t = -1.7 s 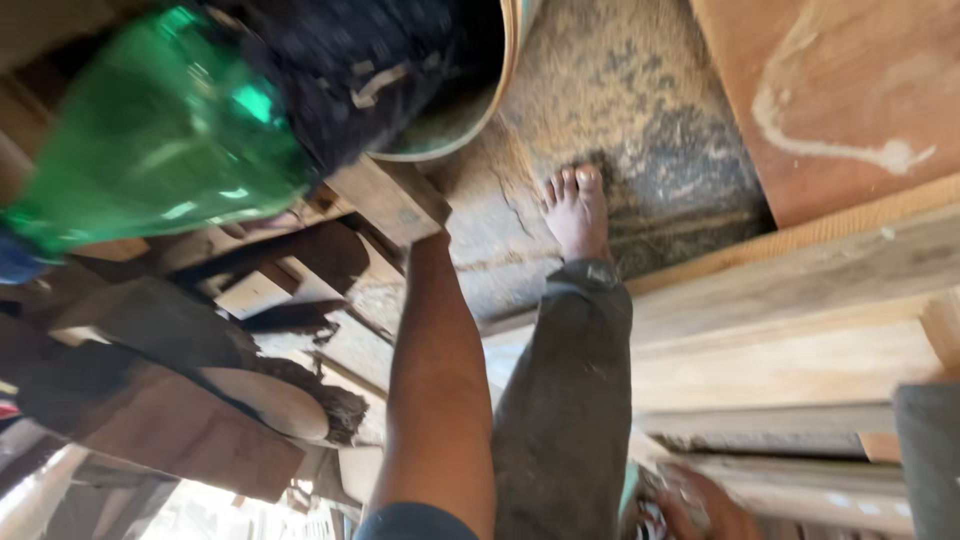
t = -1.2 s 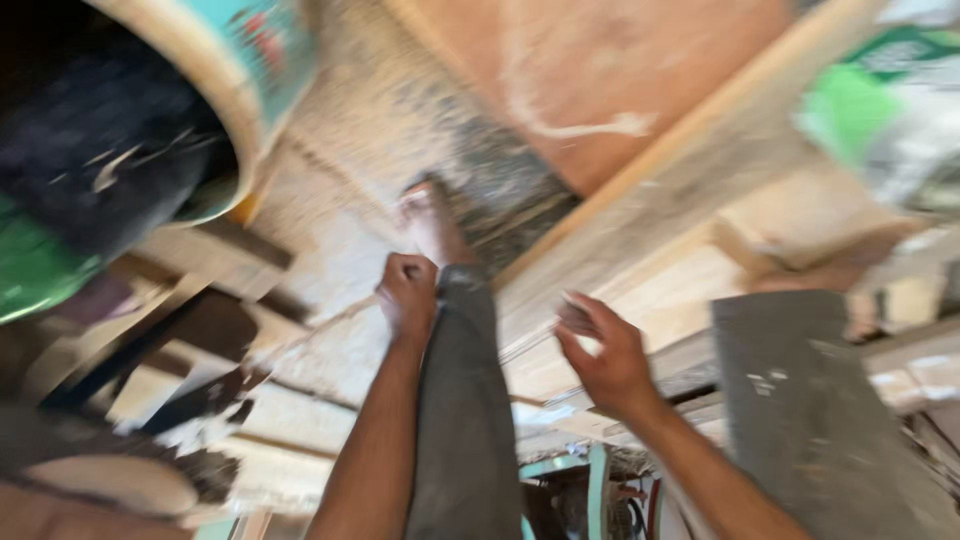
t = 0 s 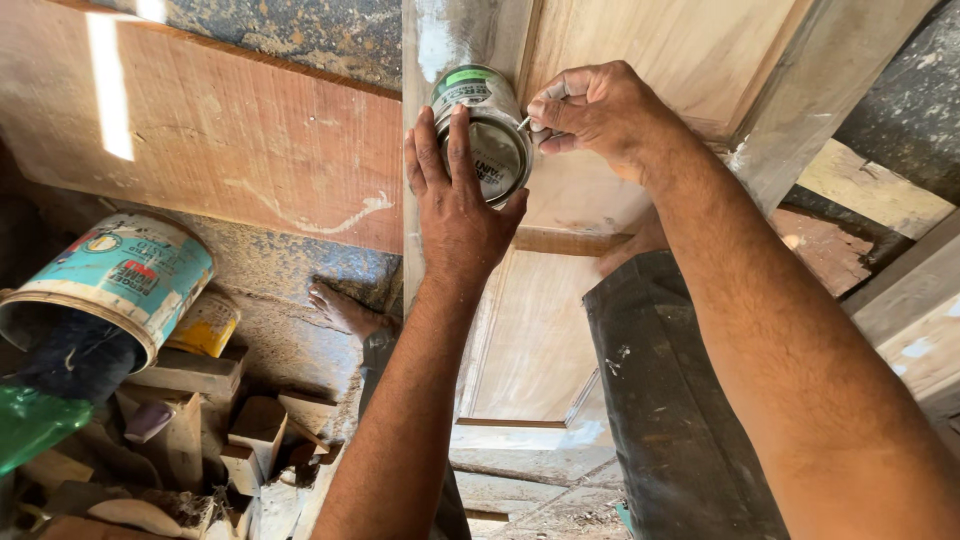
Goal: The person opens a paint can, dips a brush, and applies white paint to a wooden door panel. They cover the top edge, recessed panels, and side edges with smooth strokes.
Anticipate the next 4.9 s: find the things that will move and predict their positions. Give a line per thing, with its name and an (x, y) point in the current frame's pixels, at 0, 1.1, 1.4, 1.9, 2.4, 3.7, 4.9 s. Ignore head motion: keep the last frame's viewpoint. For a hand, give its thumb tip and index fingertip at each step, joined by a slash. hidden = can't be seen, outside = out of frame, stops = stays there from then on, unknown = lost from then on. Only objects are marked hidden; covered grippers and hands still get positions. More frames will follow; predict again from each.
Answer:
green and white paint can: (478, 127) (479, 128) (478, 123) (475, 123) (455, 126) stops
round metal can lid: (486, 160) (483, 164) (476, 165) (462, 163) (393, 198) hidden hidden
small metal nail: (526, 121) (529, 177) (513, 197) (525, 203) (536, 209) hidden hidden
left hand: (522, 195)/(457, 108) (523, 185)/(455, 121) (508, 158)/(436, 105) (497, 185)/(431, 100) (378, 219)/(366, 116) (464, 350)/(507, 317) (424, 349)/(470, 294)
right hand: (531, 106)/(531, 110) (535, 165)/(533, 169) (534, 196)/(526, 190) (509, 207)/(499, 198) (557, 216)/(550, 210) (88, 323)/(76, 295) (41, 246)/(24, 229)

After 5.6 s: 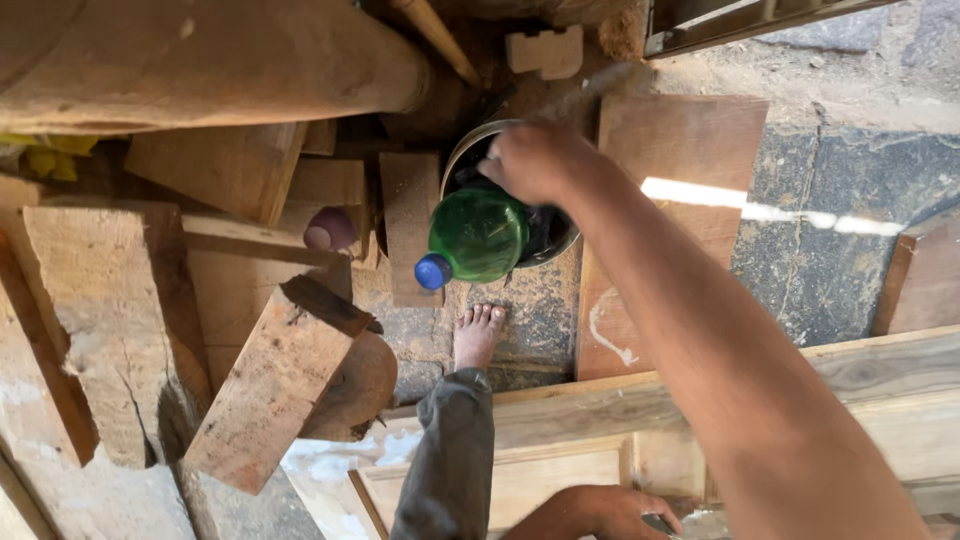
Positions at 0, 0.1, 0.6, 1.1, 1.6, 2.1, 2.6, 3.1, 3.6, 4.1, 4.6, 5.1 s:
round metal can lid: (702, 525) hidden hidden hidden hidden hidden outside hidden hidden hidden hidden (598, 459)
orange-handled paintbrush: hidden hidden hidden hidden (564, 165) (625, 210) (695, 213) (808, 206) (788, 223) (792, 173) (758, 236) (636, 348)
left hand: (662, 538)/(668, 522) (630, 484)/(637, 471) (504, 313)/(502, 293) (572, 398)/(572, 370) outside/(698, 530) outside/(697, 525) outside (699, 531)/(688, 518) (693, 533)/(680, 517) (687, 531)/(668, 521) (655, 481)/(644, 476) (592, 428)/(605, 424)
right hand: (490, 177)/(518, 186) (461, 174)/(479, 169) (444, 186)/(460, 177) (447, 185)/(466, 175) (620, 214)/(605, 166) (660, 276)/(672, 265) (705, 258)/(714, 264) (789, 235)/(798, 231) (749, 272)/(766, 271) (786, 245)/(790, 241) (762, 280)/(769, 289) (638, 379)/(644, 387)

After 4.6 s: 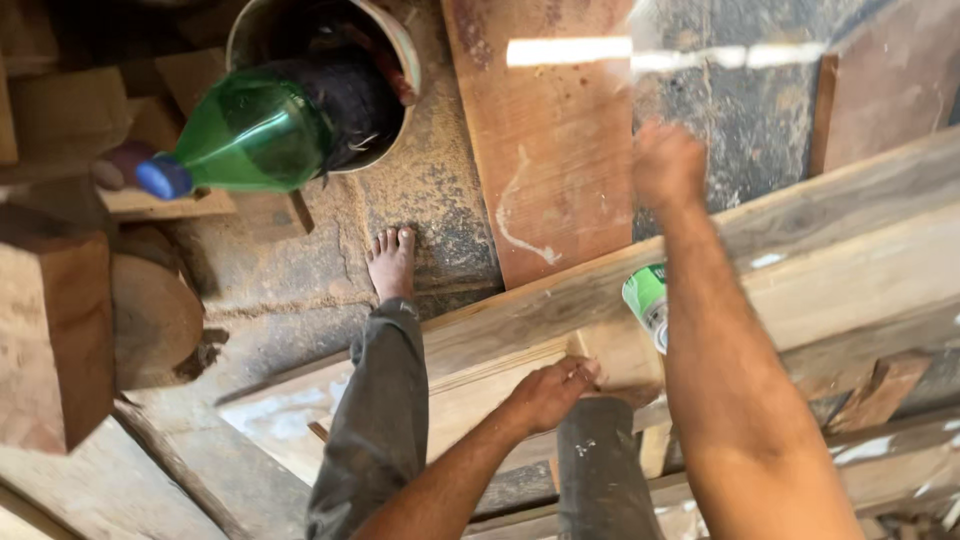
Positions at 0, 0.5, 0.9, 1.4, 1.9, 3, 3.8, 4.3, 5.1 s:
round metal can lid: hidden (530, 361) (541, 382) (510, 356) (452, 321) (475, 353) (686, 445) outside (821, 478)
orange-handled paintbrush: (654, 83) (565, 244) (689, 165) (680, 271) (659, 286) (615, 233) (703, 520) outside (650, 524)
left hand: (587, 371)/(587, 370) (516, 331)/(537, 326) (536, 355)/(549, 352) (465, 323)/(517, 322) (436, 300)/(437, 276) (458, 328)/(467, 317) (714, 408)/(684, 389) outside/(829, 474) (922, 484)/(798, 387)
right hand: (664, 133)/(678, 144) (570, 276)/(580, 283) (626, 223)/(631, 230) (679, 311)/(670, 318) (617, 303)/(622, 305) (599, 271)/(604, 266) outside outside outside/(641, 539)

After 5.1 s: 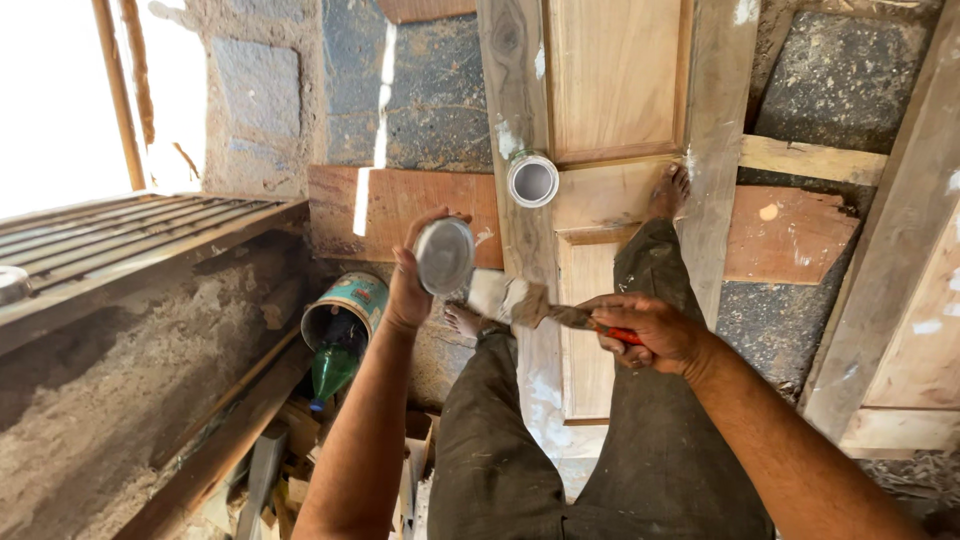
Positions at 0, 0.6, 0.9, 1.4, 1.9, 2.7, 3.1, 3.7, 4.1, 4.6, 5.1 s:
green and white paint can: (533, 179) (533, 179) (533, 179) (541, 180) (548, 169) outside outside outside outside outside outside
round metal can lid: (444, 256) (438, 275) (437, 222) (436, 225) (436, 225) hidden hidden hidden hidden hidden hidden
orange-handled paintbrush: (558, 314) (603, 234) (548, 191) (567, 186) (594, 185) outside outside outside outside outside outside
left hand: (396, 250)/(446, 213) (402, 250)/(436, 254) (453, 218)/(424, 201) (551, 224)/(525, 164) (563, 210)/(546, 154) (669, 17)/outside outside (637, 15)/outside (637, 0)/outside outside outside
right hand: (602, 311)/(586, 320) (619, 262)/(626, 239) (566, 208)/(570, 191) (580, 203)/(579, 185) (604, 200)/(607, 184) outside outside outside outside outside outside

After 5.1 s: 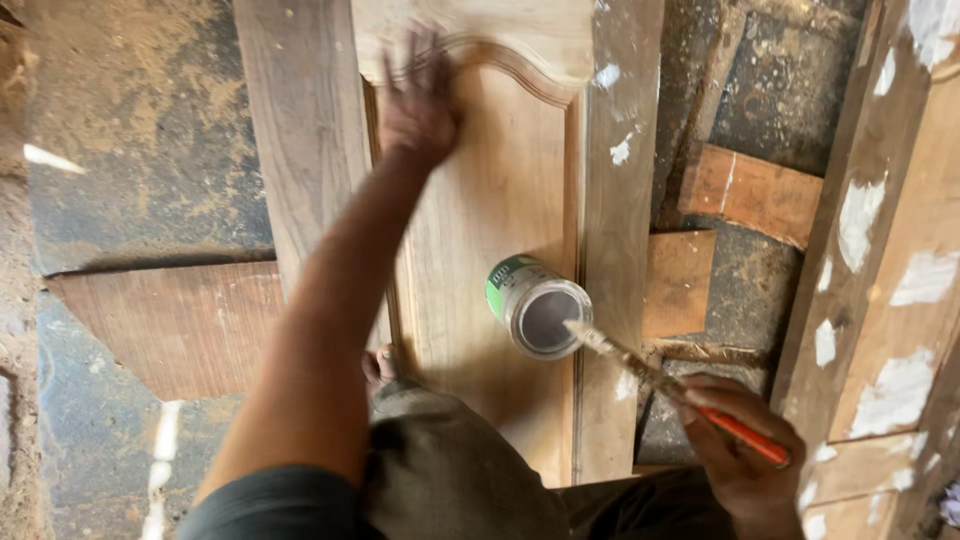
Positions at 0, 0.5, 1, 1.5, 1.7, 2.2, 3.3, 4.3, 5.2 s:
orange-handled paintbrush: (667, 387) (615, 323) (622, 340) (652, 372) (630, 380) (625, 336) (609, 363) (633, 372) (675, 366)
left hand: (461, 103)/(456, 50) (530, 353)/(542, 270) (539, 346)/(545, 266) (538, 349)/(549, 266) (536, 348)/(547, 264) (536, 353)/(550, 265) (536, 347)/(547, 258) stops
right hand: (686, 415)/(694, 393) (623, 355)/(611, 327) (603, 352)/(616, 341) (658, 395)/(665, 359) (635, 415)/(624, 380) (654, 333)/(647, 328) (629, 401)/(606, 367) (653, 371)/(643, 364) (687, 405)/(679, 365)

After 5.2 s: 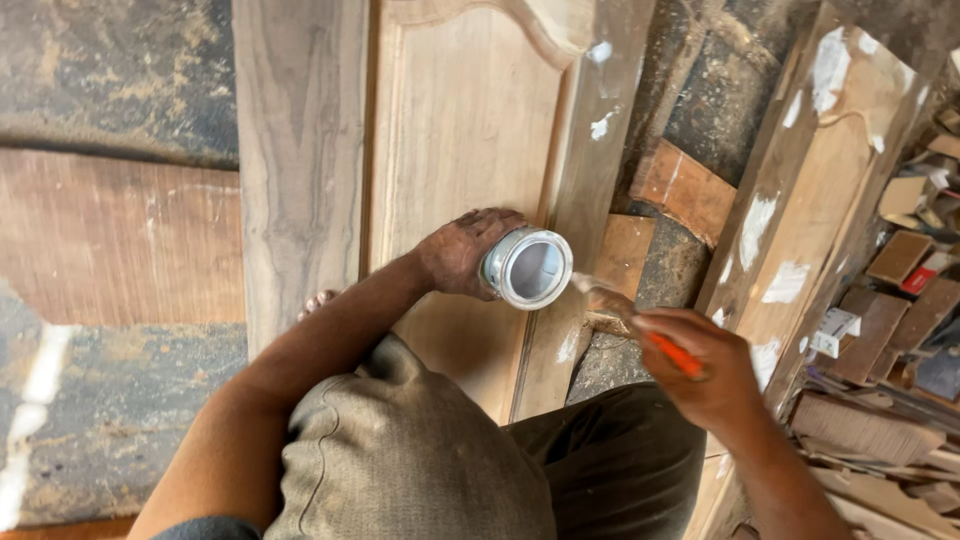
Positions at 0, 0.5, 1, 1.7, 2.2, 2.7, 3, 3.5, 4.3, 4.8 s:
orange-handled paintbrush: (636, 322) (650, 316) (555, 331) (614, 311) (637, 319) (613, 319) (620, 339) (630, 308) (630, 338) (588, 329)
right hand: (642, 357)/(640, 321) (667, 321)/(667, 317) (551, 358)/(565, 330) (616, 346)/(594, 309) (634, 348)/(632, 315) (618, 320)/(615, 311) (647, 338)/(636, 338) (635, 335)/(632, 307) (642, 343)/(642, 338) (582, 351)/(582, 326)

